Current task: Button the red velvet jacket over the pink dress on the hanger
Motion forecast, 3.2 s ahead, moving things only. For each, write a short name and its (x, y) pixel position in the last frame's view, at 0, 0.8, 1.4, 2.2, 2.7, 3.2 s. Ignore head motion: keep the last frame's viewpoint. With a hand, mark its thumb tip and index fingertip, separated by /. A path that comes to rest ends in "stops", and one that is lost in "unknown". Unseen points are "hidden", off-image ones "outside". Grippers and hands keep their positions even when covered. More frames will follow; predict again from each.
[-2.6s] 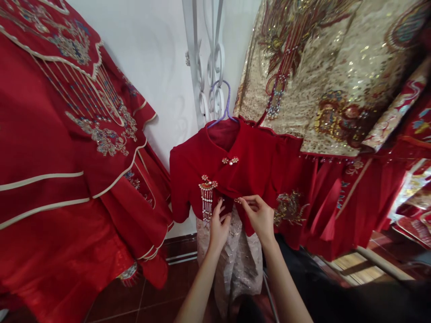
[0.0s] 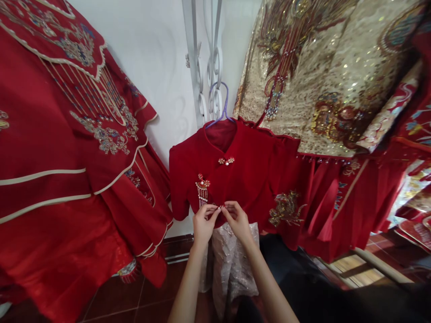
red velvet jacket: (224, 178) (225, 177) (226, 177) (228, 175) (223, 153) (224, 146)
left hand: (220, 210)/(218, 208) (205, 184)/(206, 182) (209, 172)/(200, 168) (228, 159)/(228, 161) (194, 158)/(191, 138) (171, 140)/(170, 138)
right hand: (224, 208)/(225, 205) (234, 215)/(233, 212) (238, 217)/(238, 216) (251, 205)/(250, 199) (224, 167)/(240, 150) (243, 138)/(265, 123)

